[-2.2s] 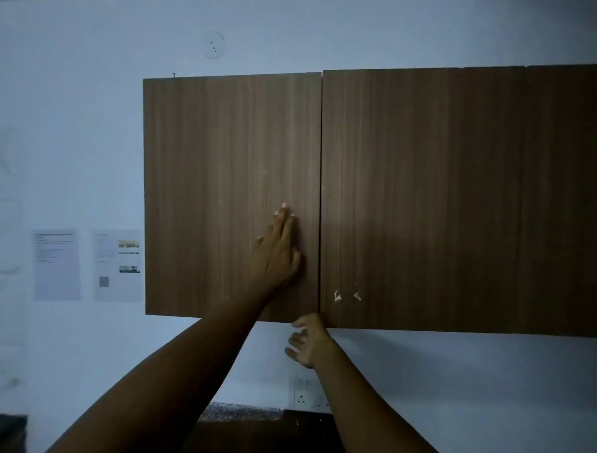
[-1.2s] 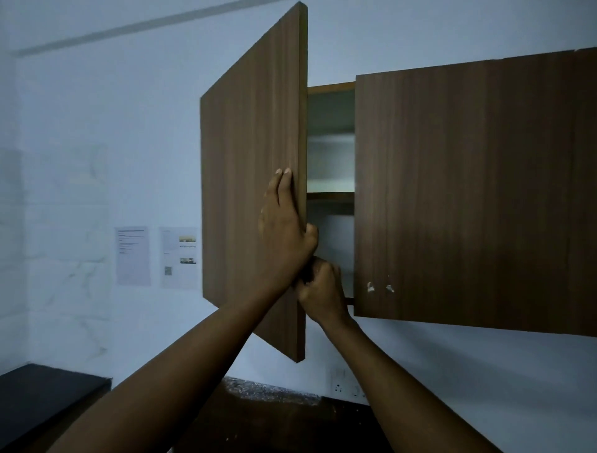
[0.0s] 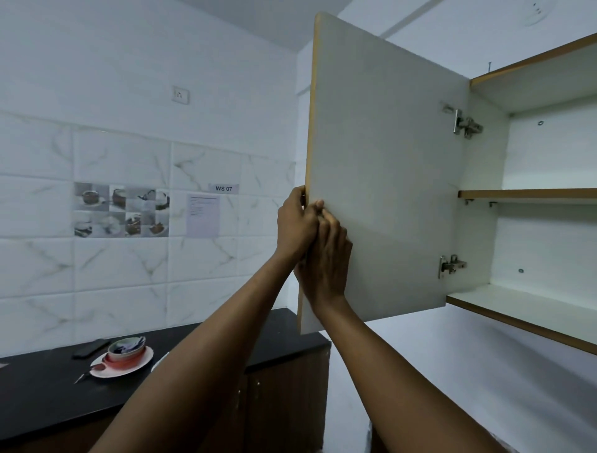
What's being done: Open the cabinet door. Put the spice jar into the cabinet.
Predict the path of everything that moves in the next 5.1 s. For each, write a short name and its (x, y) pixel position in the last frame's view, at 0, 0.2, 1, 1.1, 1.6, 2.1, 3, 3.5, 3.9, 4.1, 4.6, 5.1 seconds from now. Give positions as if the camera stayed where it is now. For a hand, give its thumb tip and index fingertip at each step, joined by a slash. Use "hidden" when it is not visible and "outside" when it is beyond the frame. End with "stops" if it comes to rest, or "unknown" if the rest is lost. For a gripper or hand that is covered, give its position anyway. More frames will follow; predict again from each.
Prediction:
left-hinged wooden cabinet door: (387, 177) (385, 178) (379, 226) stops
left hand: (317, 201)/(316, 195) (314, 202)/(314, 196) outside outside outside unknown
right hand: (306, 244)/(322, 211) (302, 243)/(320, 211) outside outside outside unknown

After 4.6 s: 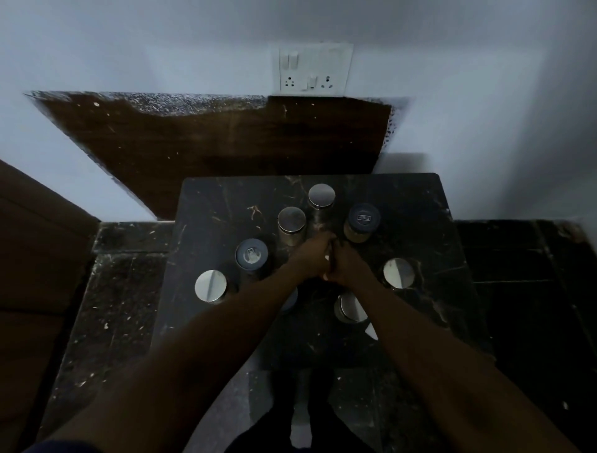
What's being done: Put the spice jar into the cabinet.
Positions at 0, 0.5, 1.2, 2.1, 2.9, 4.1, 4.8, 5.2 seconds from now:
silver-lidded jar of orange spice: (328, 260) (335, 234) outside outside outside outside outside outside
left hand: (326, 264)/(332, 238) (334, 240)/(336, 216) outside outside outside outside outside outside
right hand: (324, 274)/(330, 243) (326, 242)/(338, 212) outside outside outside outside outside outside

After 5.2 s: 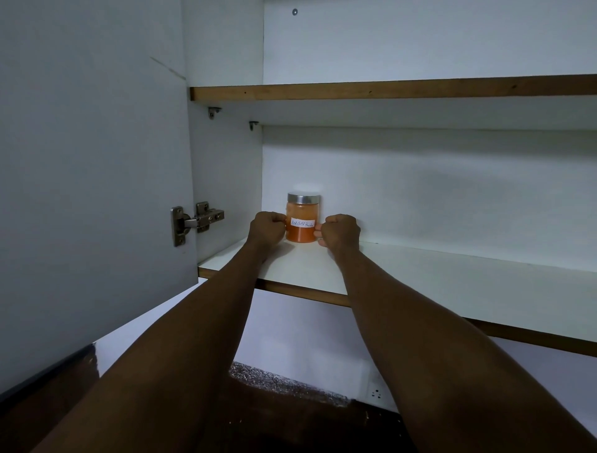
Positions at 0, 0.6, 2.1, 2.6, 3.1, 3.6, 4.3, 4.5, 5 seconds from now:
silver-lidded jar of brown spice: hidden hidden outside outside outside outside (347, 237) (342, 230) (344, 226)
left hand: (279, 228)/(284, 220) (280, 225)/(285, 219) (308, 338)/(311, 312) outside outside outside/(270, 412) (334, 225)/(316, 224) (330, 221)/(318, 226) (315, 231)/(318, 223)
right hand: (321, 224)/(324, 223) (321, 224)/(322, 230) (320, 341)/(305, 311) outside outside outside/(274, 425) (329, 231)/(352, 201) (325, 232)/(349, 200) (335, 228)/(351, 201)

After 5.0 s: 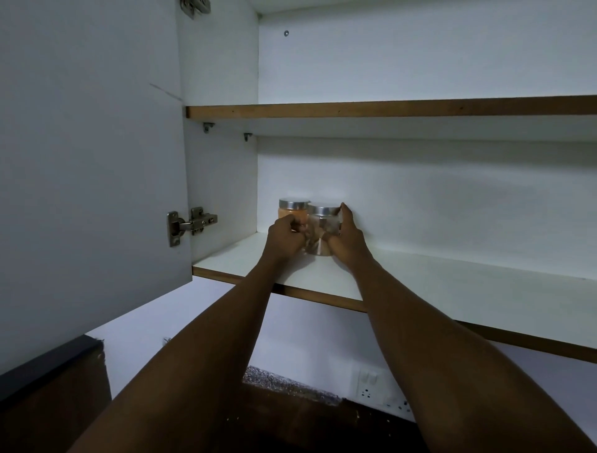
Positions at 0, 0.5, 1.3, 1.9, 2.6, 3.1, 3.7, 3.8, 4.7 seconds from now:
left hand: (301, 235)/(305, 227) (304, 236)/(310, 230) (305, 242)/(314, 238) (309, 238)/(313, 233) (307, 237)/(313, 236) (309, 235)/(311, 233) (311, 236)/(312, 232) (311, 236)/(312, 233) (304, 241)/(307, 246)
right hand: (320, 231)/(336, 207) (336, 232)/(349, 223) (342, 238)/(353, 226) (343, 236)/(353, 229) (336, 238)/(349, 231) (334, 238)/(350, 230) (334, 238)/(350, 230) (334, 238)/(349, 230) (344, 238)/(345, 230)

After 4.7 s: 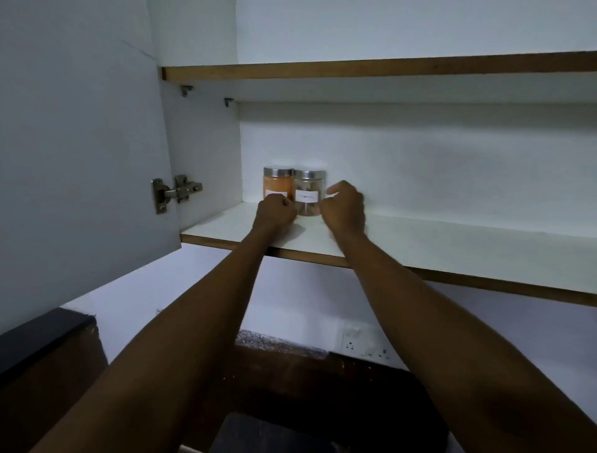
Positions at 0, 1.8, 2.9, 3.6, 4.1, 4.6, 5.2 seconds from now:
silver-lidded jar of dark cloves: hidden outside (364, 215) (343, 199) stops
left hand: (288, 206)/(291, 211) outside (376, 203)/(359, 180) (335, 196)/(324, 193) (321, 202)/(326, 199) (320, 200)/(325, 206) (319, 203)/(324, 208)
right hand: (327, 202)/(327, 194) outside (369, 220)/(378, 199) (356, 211)/(362, 196) (363, 211)/(369, 193) (362, 210)/(368, 193) (353, 206)/(365, 195)

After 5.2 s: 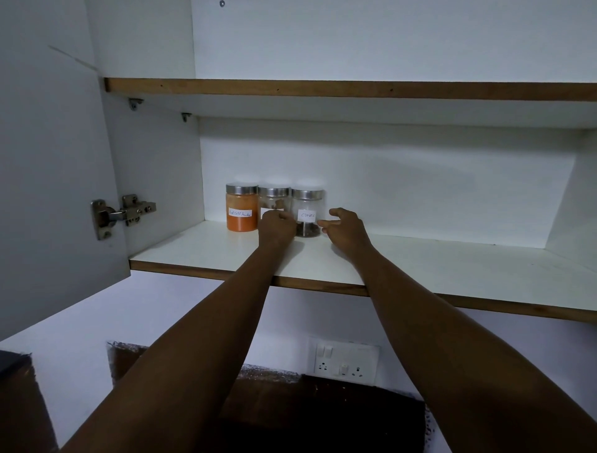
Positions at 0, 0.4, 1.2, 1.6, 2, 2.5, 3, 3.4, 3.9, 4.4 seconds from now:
spice jar with dark blue lid: outside outside outside outside outside outside outside (413, 356) (350, 236) (347, 221)
left hand: (285, 222)/(291, 226) (284, 220)/(290, 226) (305, 243)/(308, 249) (338, 421)/(343, 402) outside outside outside (447, 380)/(395, 316) (363, 229)/(333, 207) (350, 215)/(334, 202)
right hand: (320, 224)/(332, 212) (322, 227)/(331, 214) (331, 257)/(328, 243) (344, 425)/(340, 389) outside outside outside (462, 379)/(459, 343) (362, 242)/(371, 221) (350, 229)/(355, 216)

